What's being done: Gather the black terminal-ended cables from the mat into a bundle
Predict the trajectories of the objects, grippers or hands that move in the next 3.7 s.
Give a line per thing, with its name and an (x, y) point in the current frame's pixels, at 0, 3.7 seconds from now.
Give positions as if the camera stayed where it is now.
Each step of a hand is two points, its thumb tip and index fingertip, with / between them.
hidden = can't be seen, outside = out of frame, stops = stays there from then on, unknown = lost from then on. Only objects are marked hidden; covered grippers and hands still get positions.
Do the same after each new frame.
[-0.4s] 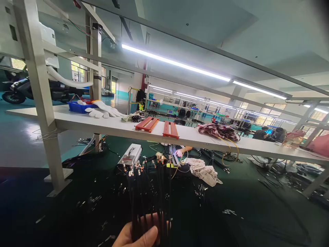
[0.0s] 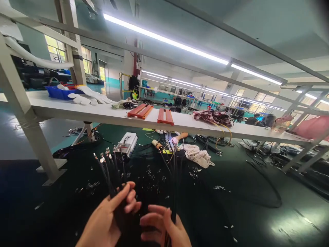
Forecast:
large bundle of black terminal-ended cables: (116, 192) outside
left hand: (132, 188)/(132, 188) outside
right hand: (172, 203)/(153, 207) outside

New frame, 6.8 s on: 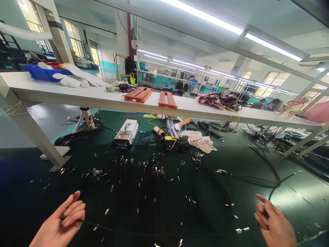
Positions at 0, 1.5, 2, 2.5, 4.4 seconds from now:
small bunch of black terminal-ended cables: (167, 239) (125, 178) (132, 173) (139, 194) (160, 188)
left hand: (80, 200)/(82, 193) (131, 166)/(139, 165) (144, 172)/(150, 170) unknown

